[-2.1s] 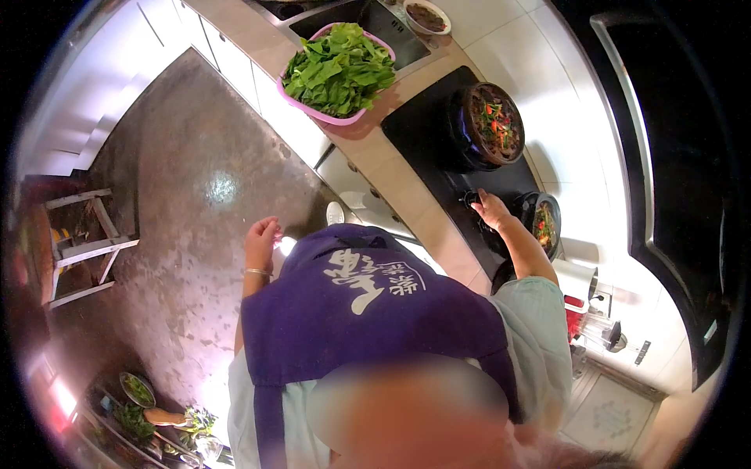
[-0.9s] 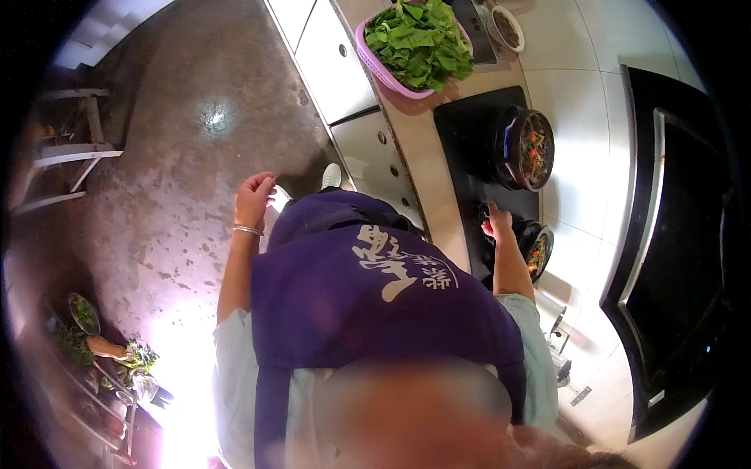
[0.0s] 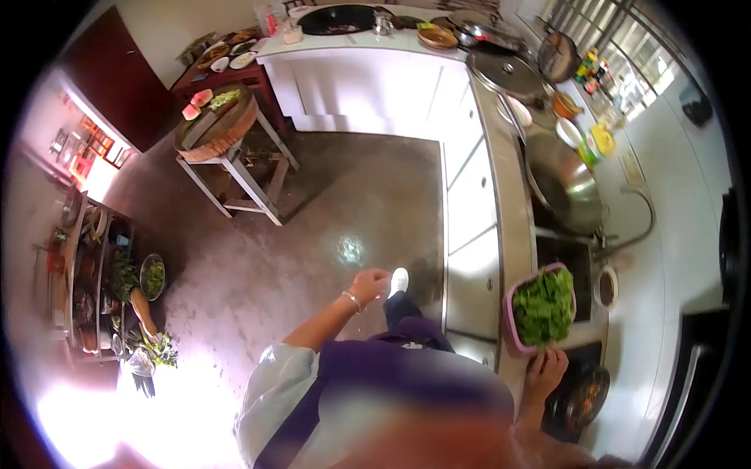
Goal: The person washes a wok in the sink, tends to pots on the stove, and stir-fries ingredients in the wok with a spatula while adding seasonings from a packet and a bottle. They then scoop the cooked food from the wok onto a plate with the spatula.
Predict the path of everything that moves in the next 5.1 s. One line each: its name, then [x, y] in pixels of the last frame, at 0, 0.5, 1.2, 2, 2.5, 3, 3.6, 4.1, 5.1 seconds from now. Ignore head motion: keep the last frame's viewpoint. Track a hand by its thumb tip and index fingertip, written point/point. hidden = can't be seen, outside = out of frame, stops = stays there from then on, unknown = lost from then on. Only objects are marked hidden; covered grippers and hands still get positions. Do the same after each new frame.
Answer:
metal spatula: hidden [350, 36] [350, 36] [357, 6] [343, 10] [355, 13] [352, 14] [343, 15] [358, 13]
left hand: [388, 279]/[389, 278] [346, 194]/[345, 199] outside outside outside stops
right hand: [546, 353]/[550, 349] [455, 121]/[457, 120] [360, 24]/[353, 19] outside outside outside outside outside/[344, 1] outside

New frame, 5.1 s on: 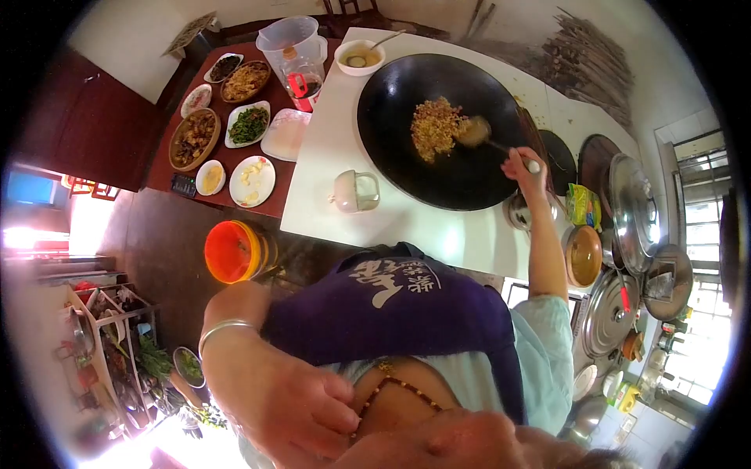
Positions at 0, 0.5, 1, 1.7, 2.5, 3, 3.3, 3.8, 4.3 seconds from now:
metal spatula: [495, 145] [453, 150] [465, 155] [464, 130] [470, 172] [482, 202] stops
yellow seasoning packet: [583, 205] [583, 205] [583, 205] [583, 205] [583, 205] [583, 205] [583, 205] [573, 199] [588, 185]
left hand: [290, 450]/[319, 454] [277, 452]/[315, 468] [252, 433]/[291, 464] [221, 433]/[257, 461] [203, 405]/[216, 394] [458, 458]/[467, 446] [568, 424]/[569, 408] [573, 358]/[570, 335] [547, 272]/[539, 271]
right hand: [512, 149]/[510, 152] [472, 187]/[468, 185] [472, 196]/[473, 187] [468, 150]/[469, 150] [470, 216]/[466, 209] [534, 245]/[529, 238] [596, 225]/[596, 225] [595, 213]/[600, 206] [611, 202]/[612, 198]

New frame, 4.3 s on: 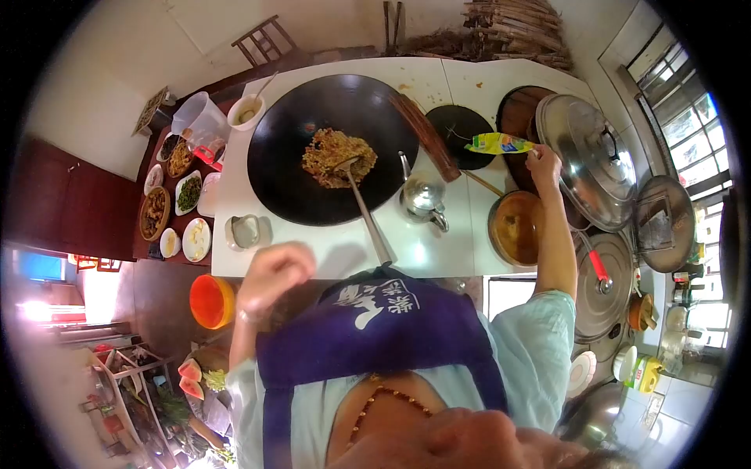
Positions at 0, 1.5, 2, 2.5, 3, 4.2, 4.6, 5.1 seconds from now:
yellow seasoning packet: [500, 144] [259, 130] [288, 127] [293, 129] [299, 130] [300, 126] [294, 133] [346, 154]
small white packet cap: hidden [390, 263] [428, 284] [434, 285] [435, 286] [443, 287] [445, 289] [422, 229]
left hand: [302, 271]/[310, 272] [227, 161]/[227, 156] [259, 146]/[255, 142] [263, 148]/[261, 144] [266, 147]/[266, 141] [268, 147]/[267, 143] [267, 155]/[263, 152] [318, 186]/[326, 184]
right hand: [532, 152]/[533, 147] [387, 251]/[381, 243] [429, 287]/[429, 279] [433, 294]/[434, 284] [435, 294]/[435, 285] [441, 300]/[442, 290] [443, 300]/[444, 291] [423, 238]/[428, 225]

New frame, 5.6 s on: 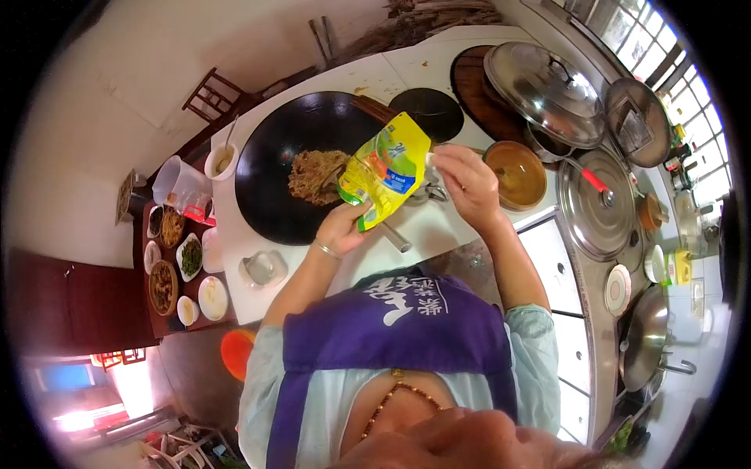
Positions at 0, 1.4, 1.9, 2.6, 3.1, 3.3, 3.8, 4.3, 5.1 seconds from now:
metal spatula: [381, 225] hidden [344, 196] [308, 158] [336, 175] [310, 160] [337, 183] [337, 195] [333, 171]
yellow seasoning packet: [386, 168] [486, 112] [467, 123] stops
left hand: [368, 201]/[374, 194] [340, 245]/[344, 243] [320, 339]/[324, 330] [265, 376]/[268, 363] [251, 359]/[254, 348] [249, 349]/[252, 345] [222, 282]/[224, 284] [230, 262]/[233, 263] [226, 265]/[231, 266]
right hand: [442, 171]/[439, 159] [498, 103]/[512, 97] [354, 221]/[357, 217] [296, 156]/[298, 155] [306, 153]/[315, 155] [295, 155]/[300, 154] [312, 145]/[319, 152] [327, 167]/[333, 175] [311, 165]/[315, 166]

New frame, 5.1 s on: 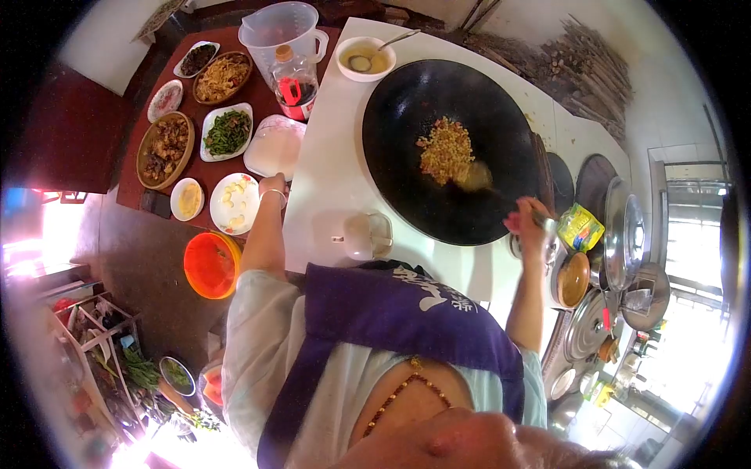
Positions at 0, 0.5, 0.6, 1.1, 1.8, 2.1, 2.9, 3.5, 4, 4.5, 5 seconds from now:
metal spatula: [505, 197] [493, 188] [506, 211] [489, 169] [491, 173] [510, 200] [486, 171] [500, 191] [504, 207] [460, 243] [460, 229]
square white floral plate: [277, 148] [268, 149] [266, 150] [248, 174] [225, 222] [230, 247] [250, 257] [273, 223] [302, 191] [314, 182] [321, 182]
left hand: [280, 175]/[285, 179] [264, 171]/[263, 175] [258, 172]/[259, 176] [229, 193]/[222, 193] [209, 246]/[192, 232] [215, 276]/[199, 262] [230, 284]/[214, 270] [261, 248]/[252, 233] [292, 216]/[287, 198] [302, 206]/[302, 191] [306, 204]/[308, 198]
right hand: [525, 201]/[522, 200] [524, 198]/[518, 196] [546, 210]/[539, 210] [515, 188]/[510, 184] [529, 196]/[522, 192] [537, 211]/[534, 209] [505, 202]/[504, 199] [517, 209]/[516, 211] [507, 247]/[507, 241] [470, 302]/[463, 295] [498, 304]/[494, 295]

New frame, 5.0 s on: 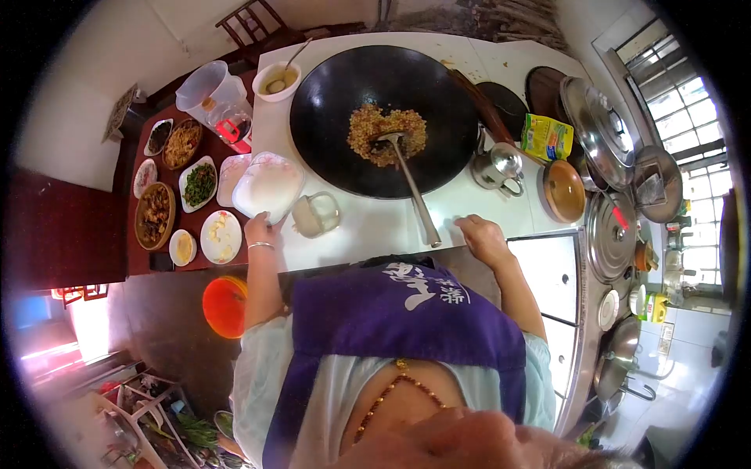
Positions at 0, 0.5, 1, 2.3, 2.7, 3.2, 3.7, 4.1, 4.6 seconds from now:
pair of wooden chopsticks: hidden [547, 158] [531, 151] [469, 195] [438, 196] [442, 121] [402, 110] [401, 115] [399, 108]
left hand: [265, 211]/[267, 207] [261, 221]/[264, 223] [287, 272]/[284, 266] [474, 194]/[476, 202] [376, 172]/[405, 188] [315, 176]/[335, 176] [256, 209]/[268, 207] [262, 206]/[274, 204] [265, 209]/[277, 208]
right hand: [468, 232]/[460, 224] [555, 234]/[552, 229] [538, 161]/[537, 160] [488, 197]/[483, 173] [475, 190]/[464, 192] [459, 108]/[444, 116] [408, 98]/[404, 104] [407, 105]/[404, 110] [403, 100]/[397, 106]

